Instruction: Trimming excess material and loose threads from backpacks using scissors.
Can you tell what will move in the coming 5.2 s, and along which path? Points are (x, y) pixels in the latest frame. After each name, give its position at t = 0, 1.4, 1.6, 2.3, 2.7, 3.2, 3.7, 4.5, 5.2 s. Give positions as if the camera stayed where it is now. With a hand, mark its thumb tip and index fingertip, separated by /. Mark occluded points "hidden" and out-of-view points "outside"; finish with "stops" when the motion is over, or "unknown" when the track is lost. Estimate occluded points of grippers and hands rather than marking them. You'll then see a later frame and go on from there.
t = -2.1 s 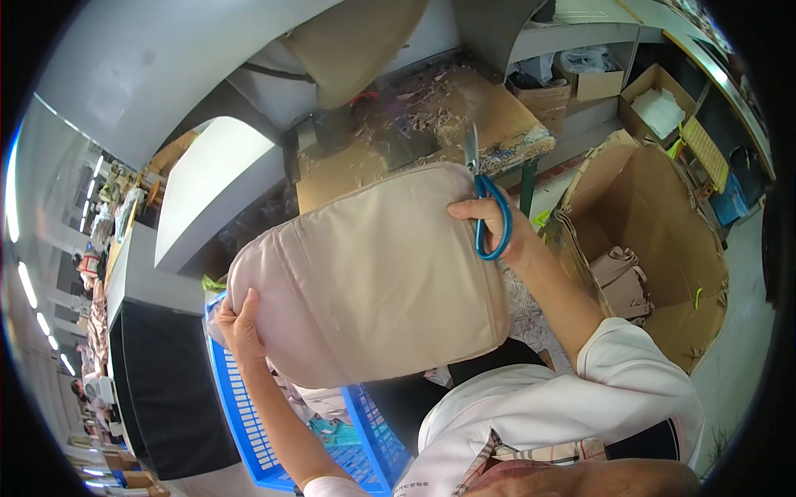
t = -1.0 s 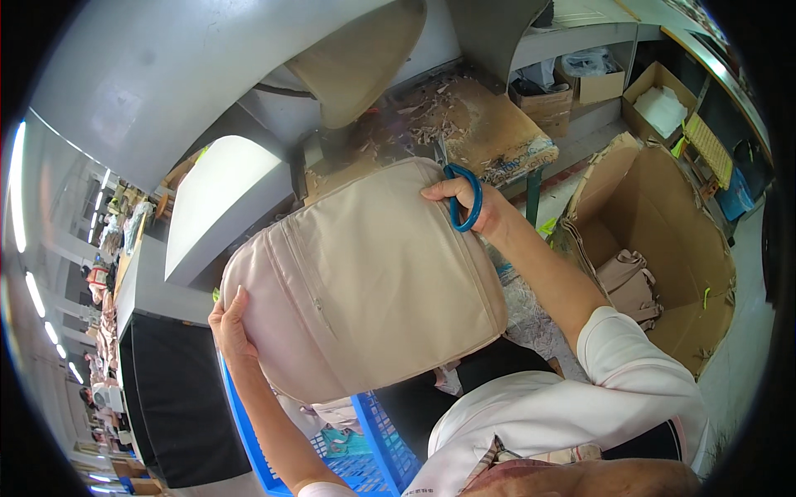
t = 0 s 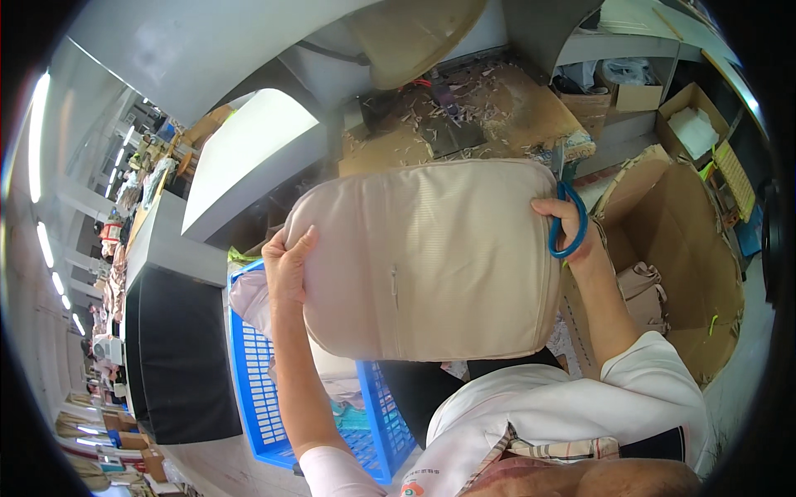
blue and yellow scissors: (562, 195) (606, 182) (609, 187) (383, 203) (501, 293) (522, 240) (541, 171) (532, 152) (545, 157)
pale pink backpack: (423, 261) (472, 229) (476, 234) (374, 324) (332, 304) (369, 271) (405, 226) (406, 216) (419, 216)
left hand: (314, 231)/(313, 225) (378, 162)/(374, 158) (377, 177)/(373, 172) (293, 348)/(288, 328) (252, 374)/(264, 346) (295, 347)/(310, 318) (338, 311)/(347, 285) (338, 295)/(354, 271) (350, 293)/(362, 270)
right hand: (537, 205)/(527, 189) (584, 183)/(579, 174) (586, 187)/(580, 176) (366, 243)/(353, 175) (488, 315)/(477, 285) (490, 263)/(498, 226) (516, 195)/(520, 161) (506, 178)/(512, 144) (520, 184)/(524, 149)

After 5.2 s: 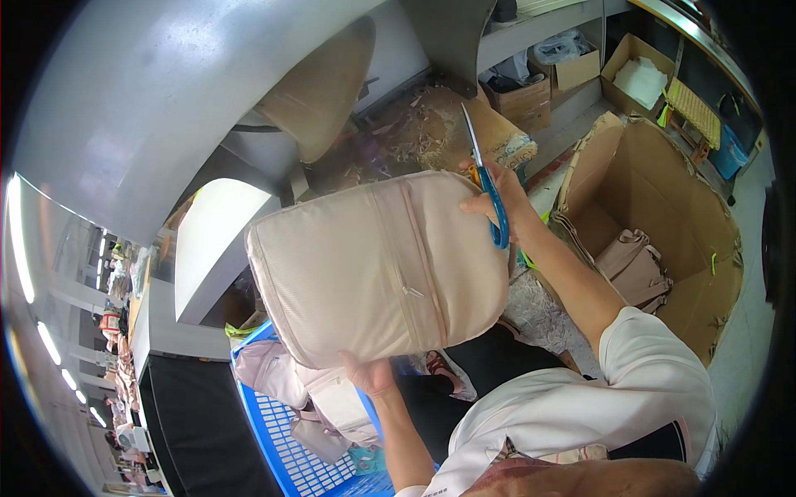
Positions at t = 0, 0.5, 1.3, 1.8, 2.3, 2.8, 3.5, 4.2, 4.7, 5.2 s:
blue and yellow scissors: (484, 176) (504, 175) (505, 168) (538, 185) (558, 240) (569, 280) (542, 337) (447, 341) (344, 382) (374, 383)
pale pink backpack: (378, 268) (390, 271) (397, 267) (469, 265) hidden hidden hidden hidden (558, 351) (558, 351)
pale pink backpack: (338, 400) (338, 400) (338, 400) (338, 400) (338, 400) (338, 400) (321, 390) (264, 473) (307, 444) (381, 427)
left hand: (337, 352)/(344, 326) (346, 349)/(353, 324) (349, 347)/(357, 323) (378, 360)/(384, 337) (516, 357)/(521, 335) (363, 451)/(359, 449) (353, 357)/(337, 370) outside (323, 491)/(307, 472) (323, 414)/(310, 395)
right hand: (465, 212)/(461, 175) (481, 205)/(479, 170) (484, 199)/(483, 166) (516, 213)/(515, 174) unknown

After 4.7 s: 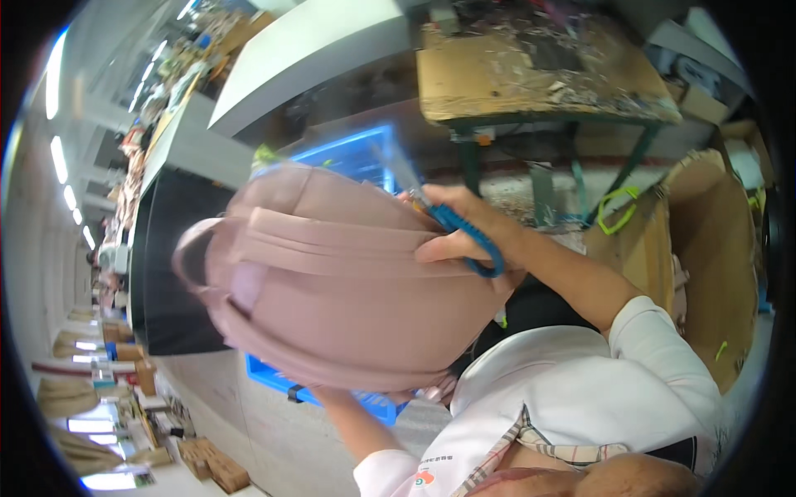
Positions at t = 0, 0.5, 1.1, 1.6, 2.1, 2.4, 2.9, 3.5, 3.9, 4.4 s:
blue and yellow scissors: (438, 214) (466, 234) (538, 330) (582, 244) (576, 247) (573, 249) (568, 236) (495, 258) (485, 259) (462, 268)
pale pink backpack: (354, 280) (461, 284) (443, 279) (444, 291) (443, 296) (441, 297) (447, 300) (438, 314) (433, 315) (430, 322)
left hand: (306, 360)/(298, 328) (376, 251)/(361, 225) (347, 262)/(341, 254) (326, 290)/(321, 280) (323, 297)/(317, 291) (323, 298)/(316, 290) (331, 304)/(324, 295) (335, 318)/(327, 309) (334, 321)/(328, 316) (337, 328)/(330, 327)
right hand: (425, 255)/(403, 205) (485, 268)/(451, 232) (540, 334)/(530, 317) (577, 282)/(572, 225) (580, 287)/(563, 233) (576, 287)/(565, 239) (568, 276)/(559, 208) (504, 301)/(500, 245) (498, 295)/(497, 248) (478, 304)/(470, 257)

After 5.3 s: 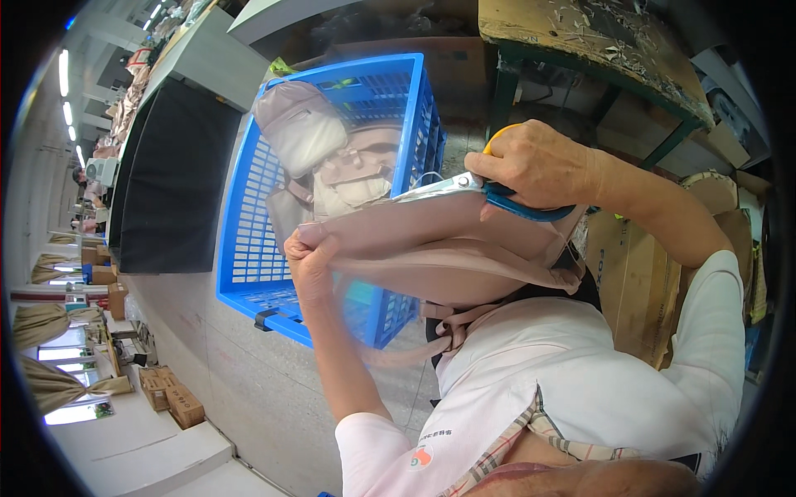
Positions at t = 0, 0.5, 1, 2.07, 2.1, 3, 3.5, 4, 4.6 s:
blue and yellow scissors: (480, 185) (465, 190) (458, 192) (510, 141) (513, 141) (529, 157) (498, 166) (501, 157) (513, 157)
pale pink backpack: (438, 248) (439, 251) (440, 254) (467, 225) (467, 223) (459, 225) (455, 237) (462, 244) (471, 248)
left hand: (337, 238)/(326, 234) (341, 243)/(334, 231) (347, 242)/(339, 233) (363, 209)/(345, 184) (367, 211)/(350, 185) (369, 191)/(347, 148) (366, 199)/(350, 159) (369, 212)/(364, 169) (393, 215)/(390, 167)
right hand: (486, 218)/(494, 173) (475, 227)/(480, 177) (468, 231)/(476, 178) (504, 182)/(488, 154) (511, 181)/(495, 152) (520, 222)/(517, 136) (485, 221)/(492, 149) (488, 205)/(495, 135) (508, 201)/(510, 142)

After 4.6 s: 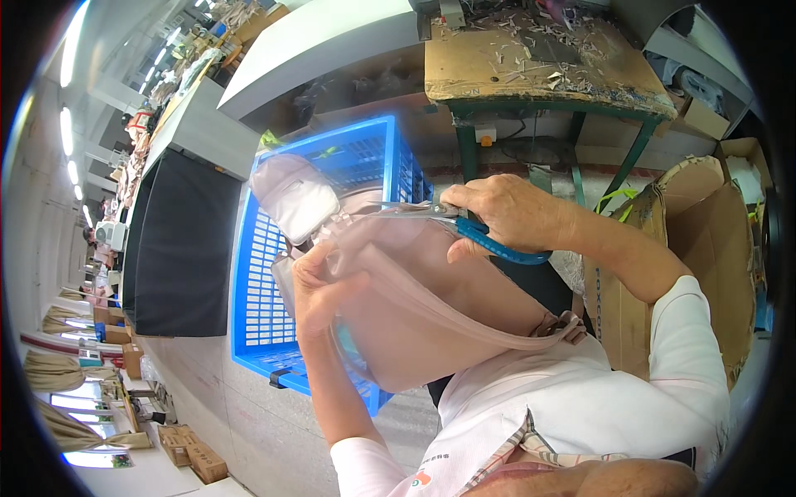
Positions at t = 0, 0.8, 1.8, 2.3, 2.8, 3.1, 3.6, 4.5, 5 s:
blue and yellow scissors: (455, 220) (498, 214) (508, 224) (595, 119) (604, 113) (617, 158) (592, 222) (519, 151) (522, 166)
pale pink backpack: (433, 303) (447, 293) (455, 274) (515, 112) (530, 92) (533, 106) (474, 140) (460, 231) (458, 239)
left hand: (364, 283)/(355, 245) (370, 272)/(364, 230) (375, 243)/(368, 206) (477, 30)/(481, 21) (500, 25)/(499, 16) (477, 36)/(472, 18) (365, 169)/(364, 158) (382, 248)/(387, 216) (386, 254)/(392, 222)
right hand: (451, 261)/(455, 204) (494, 266)/(489, 204) (497, 257)/(490, 223) (573, 122)/(570, 111) (583, 109)/(581, 103) (591, 159)/(595, 141) (561, 216)/(560, 192) (542, 208)/(512, 139) (536, 205)/(519, 154)

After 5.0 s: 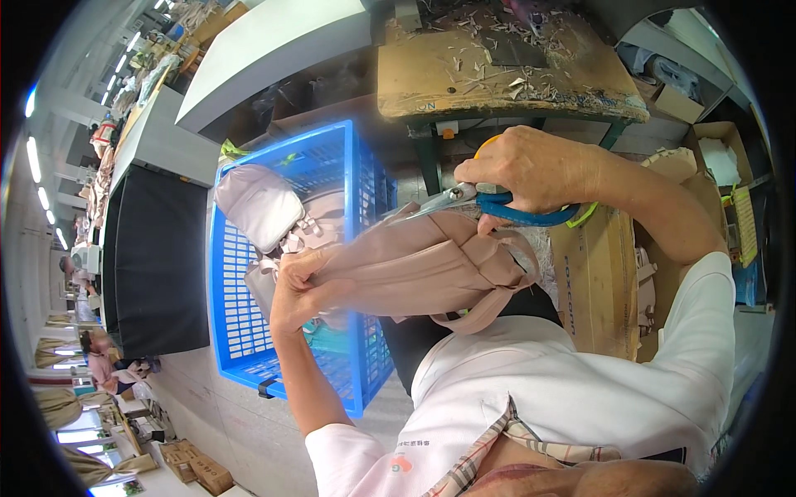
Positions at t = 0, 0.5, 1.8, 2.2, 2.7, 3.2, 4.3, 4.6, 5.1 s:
blue and yellow scissors: (478, 195) (475, 209) (486, 216) (488, 222) (443, 218) (460, 187) (501, 195) (497, 198) (479, 202)
pale pink backpack: (417, 267) (423, 275) (425, 280) (425, 286) (430, 280) (414, 278) (437, 280) stops
left hand: (348, 288)/(351, 256) (359, 294)/(358, 263) (363, 309)/(364, 271) (365, 308)/(367, 272) (385, 290)/(383, 257) (332, 286)/(311, 265) (330, 280)/(321, 267) stops
right hand: (492, 236)/(475, 180) (487, 251)/(472, 192) (511, 280)/(473, 211) (510, 274)/(494, 223) (454, 256)/(426, 207) (470, 226)/(449, 201) (515, 222)/(493, 182) (510, 221)/(501, 184) (496, 227)/(481, 186)

